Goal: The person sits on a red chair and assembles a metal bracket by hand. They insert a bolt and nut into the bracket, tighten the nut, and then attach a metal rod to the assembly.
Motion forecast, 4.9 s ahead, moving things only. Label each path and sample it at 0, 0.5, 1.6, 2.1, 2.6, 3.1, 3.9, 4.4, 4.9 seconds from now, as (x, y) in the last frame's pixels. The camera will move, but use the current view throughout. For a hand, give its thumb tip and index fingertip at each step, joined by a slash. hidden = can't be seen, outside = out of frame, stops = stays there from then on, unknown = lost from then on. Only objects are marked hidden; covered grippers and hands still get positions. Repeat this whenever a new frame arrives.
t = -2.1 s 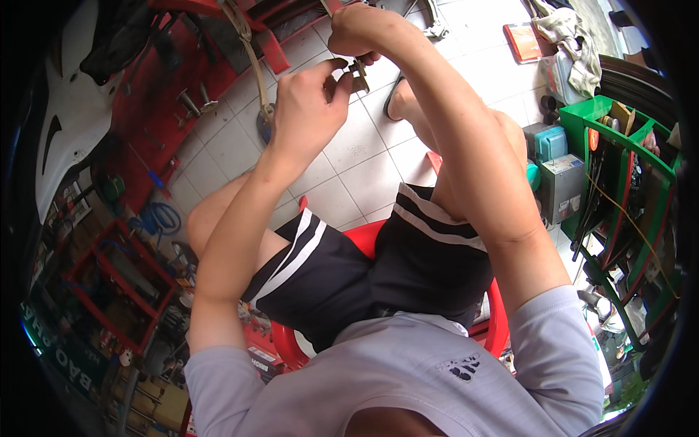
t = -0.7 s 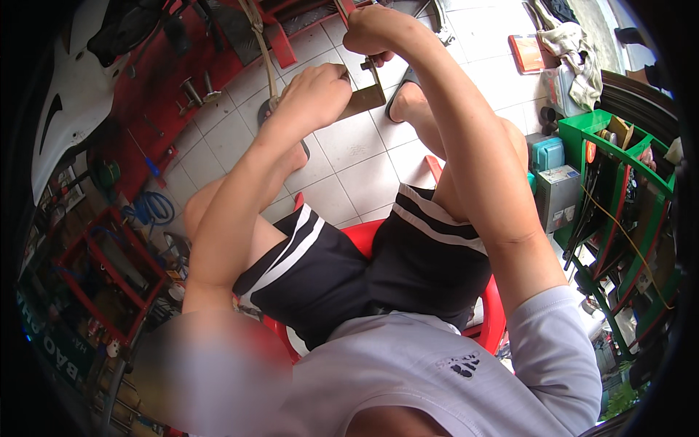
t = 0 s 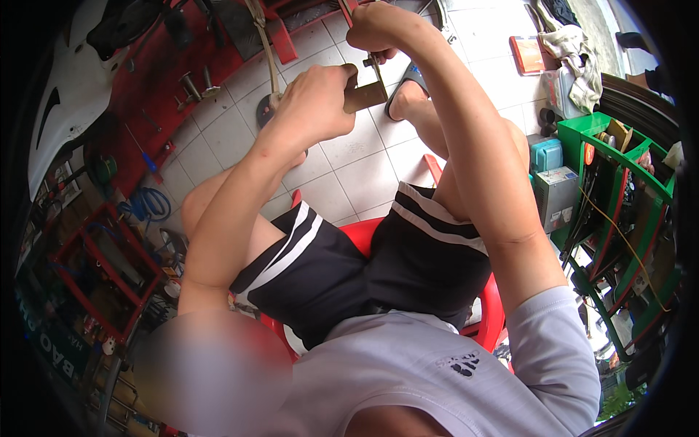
left hand: (338, 107)/(344, 92) (341, 107)/(342, 91) (270, 58)/(266, 60) (294, 82)/(285, 72) (306, 88)/(306, 87) (333, 89)/(326, 87) (333, 93)/(333, 89) (329, 82)/(332, 80) (332, 93)/(326, 84)
right hand: (363, 35)/(371, 46) (364, 36)/(370, 48) (374, 32)/(380, 42) (381, 47)/(381, 51) (370, 40)/(370, 44) (372, 45)/(373, 49) (360, 28)/(363, 34) (364, 23)/(374, 26) (360, 39)/(376, 46)

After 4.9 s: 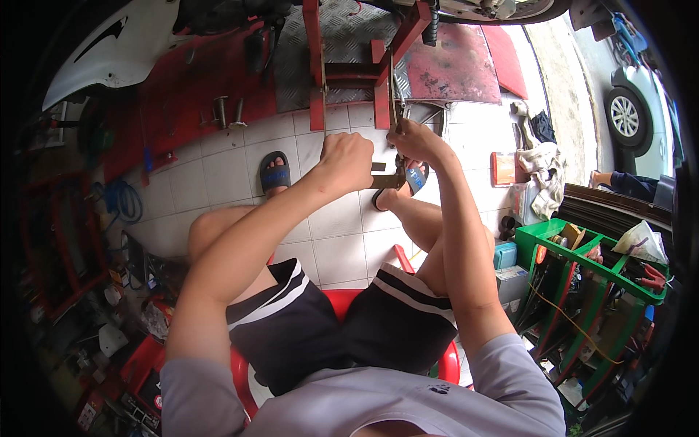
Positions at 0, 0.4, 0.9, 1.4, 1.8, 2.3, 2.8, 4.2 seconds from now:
brass-colored U-shaped metal bracket: (380, 181) (370, 179) (367, 178) (366, 178) (370, 177) (367, 177) (376, 179) (361, 173)
left hand: (357, 173)/(355, 164) (358, 166)/(356, 152) (361, 153)/(368, 146) (356, 160)/(358, 149) (362, 184)/(364, 159) (356, 167)/(373, 155) (356, 169)/(363, 164) (213, 126)/(215, 115)
right hand: (392, 136)/(399, 145) (394, 119)/(398, 127) (393, 120)/(396, 120) (394, 121)/(397, 120) (393, 120)/(397, 119) (390, 120)/(395, 123) (390, 125)/(394, 129) (387, 122)/(391, 121)

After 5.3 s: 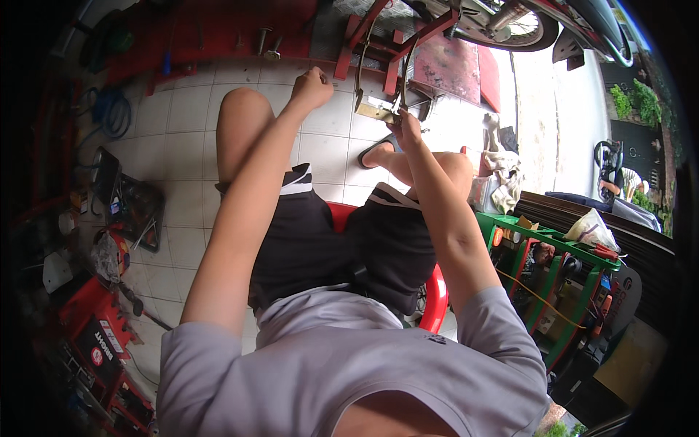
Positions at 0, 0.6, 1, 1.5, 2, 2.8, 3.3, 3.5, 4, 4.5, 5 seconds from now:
brass-colored U-shaped metal bracket: (377, 110) (378, 92) (370, 99) (365, 96) (366, 98) (363, 101) (368, 98) (379, 101) hidden hidden hidden
short thin metal rod: (323, 78) (343, 80) (356, 83) (355, 83) (362, 79) (364, 79) (369, 73) hidden hidden hidden hidden
left hand: (327, 85)/(321, 81) (349, 75)/(344, 78) (346, 76)/(346, 82) (338, 80)/(337, 88) (354, 81)/(336, 86) (342, 87)/(340, 86) (347, 81)/(348, 77) (364, 76)/(359, 77) (405, 78)/(396, 74) (395, 85)/(393, 84) (367, 69)/(366, 71)
right hand: (400, 108)/(395, 109) (391, 95)/(393, 86) (376, 105)/(372, 92) (369, 100)/(363, 89) (370, 98)/(366, 94) (363, 103)/(361, 93) (372, 106)/(373, 92) (380, 101)/(378, 92) (404, 101)/(405, 91) (403, 104)/(407, 96) (380, 104)/(384, 99)

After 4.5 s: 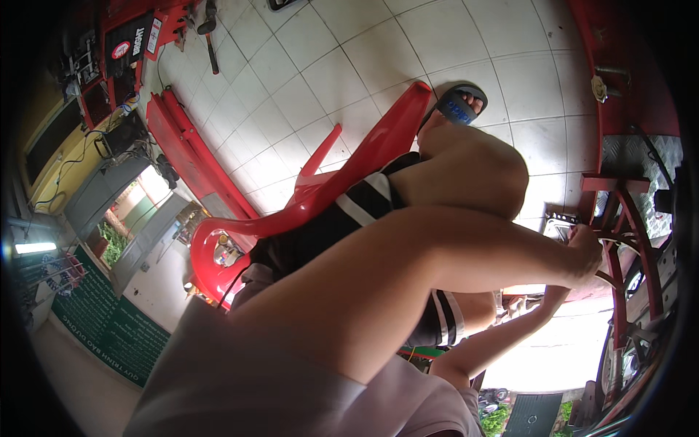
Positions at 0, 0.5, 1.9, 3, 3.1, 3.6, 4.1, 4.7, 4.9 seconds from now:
brass-colored U-shaped metal bracket: hidden hidden (565, 223) (561, 234) (561, 228) (556, 220) (559, 209) stops
short thin metal rod: hidden hidden (598, 192) (575, 209) (574, 216) (568, 228) stops
left hand: (574, 268)/(576, 263) (592, 241)/(591, 235) (597, 191)/(601, 181) (572, 202)/(578, 199) (569, 212)/(577, 207) (567, 223)/(572, 221) (572, 217)/(572, 219) (574, 218)/(574, 219) (572, 225)/(573, 224)
right hand: (559, 257)/(568, 255) (556, 247)/(562, 245) (508, 295)/(508, 292) (557, 279)/(565, 274) (558, 268)/(569, 263) (558, 250)/(566, 243) stops

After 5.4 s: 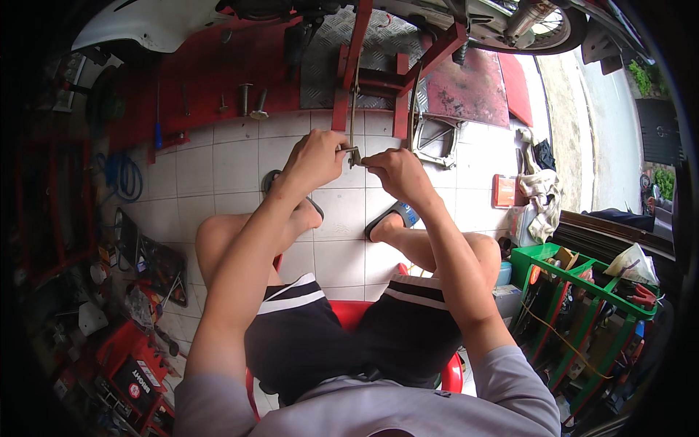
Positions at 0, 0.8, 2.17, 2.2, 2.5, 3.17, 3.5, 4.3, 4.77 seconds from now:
brass-colored U-shaped metal bracket: (365, 163) (387, 154) (383, 151) (383, 151) (389, 153) (386, 158) (387, 157) (402, 146) (423, 98)
left hand: (338, 151)/(344, 145) (352, 159)/(360, 151) (350, 157)/(353, 151) (350, 156)/(352, 151) (340, 149)/(334, 150) (341, 136)/(335, 147) (365, 143)/(362, 161) (363, 134)/(364, 153) (359, 111)/(370, 133)
right hand: (372, 167)/(364, 163) (392, 159)/(382, 153) (388, 159)/(382, 152) (388, 159)/(382, 152) (392, 157)/(385, 147) (446, 121)/(440, 121) (412, 137)/(413, 146) (450, 125)/(431, 138) (491, 119)/(458, 112)

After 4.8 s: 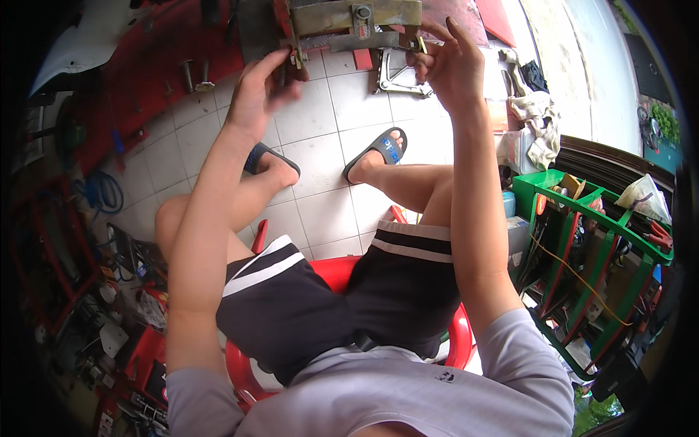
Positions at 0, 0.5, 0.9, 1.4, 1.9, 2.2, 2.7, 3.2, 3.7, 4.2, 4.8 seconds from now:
brass-colored U-shaped metal bracket: (358, 15) (352, 22) (353, 21) (366, 24) (379, 37) (385, 37) (367, 22) (360, 31) (356, 25) (355, 32) (347, 35)
short thin metal rod: hidden hidden hidden hidden hidden hidden hidden (287, 77) (279, 76) (284, 82) (244, 74)
left hand: (280, 48)/(301, 68) (284, 53)/(304, 71) (285, 55)/(304, 73) (289, 57)/(308, 73) (296, 59)/(313, 72) (302, 60)/(318, 79) (302, 56)/(314, 81) (301, 78)/(301, 68) (296, 64)/(296, 66) (285, 63)/(296, 69) (234, 53)/(226, 56)
right hand: (451, 23)/(409, 24) (441, 24)/(408, 30) (432, 27)/(406, 28) (449, 44)/(415, 27) (457, 53)/(424, 30) (422, 59)/(410, 39) (422, 25)/(399, 29) (414, 25)/(397, 12) (420, 20)/(401, 4) (432, 25)/(398, 13) (425, 26)/(393, 14)

